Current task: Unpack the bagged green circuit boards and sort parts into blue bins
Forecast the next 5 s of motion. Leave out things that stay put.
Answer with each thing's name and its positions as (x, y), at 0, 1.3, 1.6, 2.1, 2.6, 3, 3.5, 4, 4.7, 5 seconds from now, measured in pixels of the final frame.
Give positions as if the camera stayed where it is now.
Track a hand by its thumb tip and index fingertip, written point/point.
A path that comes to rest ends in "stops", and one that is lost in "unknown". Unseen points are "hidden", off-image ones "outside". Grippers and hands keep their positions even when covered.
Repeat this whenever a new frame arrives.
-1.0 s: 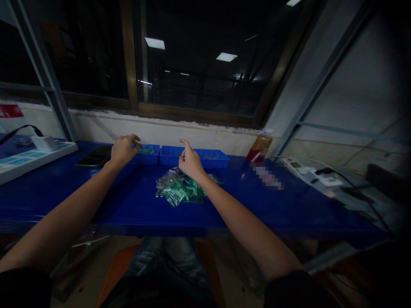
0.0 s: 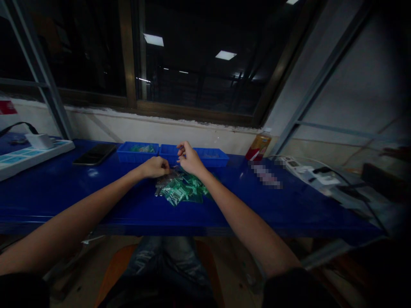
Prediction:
small clear plastic bag: (179, 155) (178, 153) (178, 153) (175, 154) (167, 154) (134, 140) hidden hidden hidden hidden
small clear plastic bag: hidden hidden hidden hidden hidden hidden (163, 170) (169, 151) (173, 148) (173, 150)
left hand: (172, 171)/(168, 174) (176, 161)/(181, 160) (176, 160)/(179, 160) (174, 157)/(174, 155) (165, 149)/(166, 152) (134, 139)/(135, 137) (159, 149)/(156, 149) (170, 149)/(169, 155) (166, 153)/(175, 151) (169, 146)/(172, 155)
right hand: (183, 160)/(177, 149) (185, 153)/(185, 145) (183, 152)/(184, 145) (175, 153)/(173, 151) (174, 155)/(167, 155) (170, 163)/(172, 165) (165, 171)/(167, 171) (173, 156)/(169, 154) (175, 149)/(174, 150) (176, 149)/(174, 151)

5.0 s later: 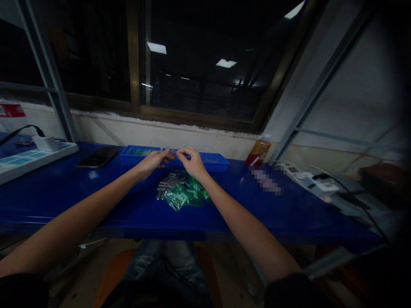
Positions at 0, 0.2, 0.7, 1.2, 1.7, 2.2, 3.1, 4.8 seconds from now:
small clear plastic bag: (175, 154) (170, 158) (175, 156) (172, 152) (176, 156) (160, 152) hidden hidden
left hand: (170, 151)/(173, 159) (172, 155)/(171, 158) (171, 161)/(175, 157) (170, 155)/(169, 156) (172, 162)/(173, 161) (156, 149)/(158, 149) (163, 152)/(164, 154) (179, 143)/(171, 141)
right hand: (178, 154)/(175, 155) (173, 159)/(170, 159) (178, 153)/(174, 158) (176, 159)/(170, 157) (177, 155)/(174, 160) (175, 160)/(168, 157) (181, 176)/(180, 170) (177, 176)/(177, 172)

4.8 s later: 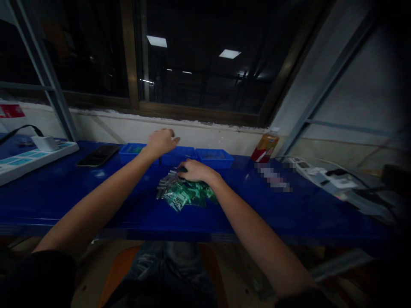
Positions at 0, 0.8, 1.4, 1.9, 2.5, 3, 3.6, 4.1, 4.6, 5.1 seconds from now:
small clear plastic bag: hidden (133, 143) (148, 151) (157, 147) (214, 149) hidden hidden hidden hidden hidden
small clear plastic bag: hidden hidden hidden hidden hidden (175, 171) (178, 160) (176, 154) stops
left hand: (180, 140)/(172, 138) (129, 139)/(131, 137) (144, 153)/(144, 154) (154, 146)/(153, 144) (175, 164)/(167, 170) (164, 170)/(170, 172) (171, 163)/(173, 161) (173, 158)/(173, 160) stops
right hand: (179, 174)/(178, 169) (178, 174)/(178, 169) (178, 174)/(178, 169) (171, 155)/(173, 149) (209, 145)/(216, 143) (179, 171)/(180, 170) (177, 151)/(182, 157) (177, 148)/(180, 154) (175, 156)/(177, 161) (176, 153)/(176, 156)

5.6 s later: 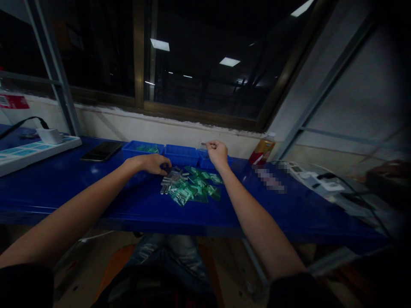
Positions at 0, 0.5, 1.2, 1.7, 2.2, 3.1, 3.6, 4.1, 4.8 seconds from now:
small clear plastic bag: (204, 146) (213, 149) hidden hidden hidden hidden hidden hidden hidden
small clear plastic bag: (171, 171) (171, 160) (178, 151) (177, 152) (177, 151) (178, 147) (177, 152) (176, 155) (183, 146)
left hand: (165, 174)/(170, 168) (168, 158)/(170, 158) (173, 142)/(172, 158) (175, 151)/(175, 151) (172, 151)/(175, 150) (168, 148)/(175, 139) (175, 149)/(176, 155) (177, 156)/(178, 154) (179, 157)/(183, 156)
right hand: (207, 143)/(205, 145) (212, 147)/(212, 145) (186, 151)/(184, 151) (181, 153)/(180, 146) (184, 156)/(178, 152) (182, 150)/(181, 150) (180, 154)/(177, 153) (185, 157)/(173, 156) (185, 147)/(184, 150)

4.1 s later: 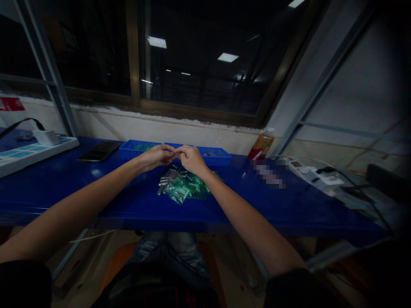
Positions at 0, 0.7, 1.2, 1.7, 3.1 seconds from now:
small clear plastic bag: (175, 153) (181, 144) (219, 145) hidden hidden
small clear plastic bag: hidden hidden hidden (173, 172) (174, 144)
left hand: (176, 154)/(176, 152) (178, 155)/(181, 154) (176, 168)/(171, 169) (171, 174)/(169, 174) (170, 141)/(168, 146)
right hand: (183, 155)/(171, 154) (183, 145)/(182, 148) (221, 140)/(221, 139) (220, 140)/(221, 139) (180, 148)/(178, 149)

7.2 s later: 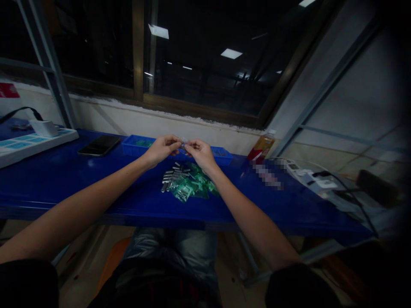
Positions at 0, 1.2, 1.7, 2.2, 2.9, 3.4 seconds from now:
left hand: (181, 144)/(181, 144) (176, 160)/(173, 168) (175, 160)/(172, 167) (177, 153)/(176, 162) (180, 153)/(181, 150) (178, 146)/(174, 157)
right hand: (184, 145)/(185, 144) (191, 154)/(188, 156) unknown

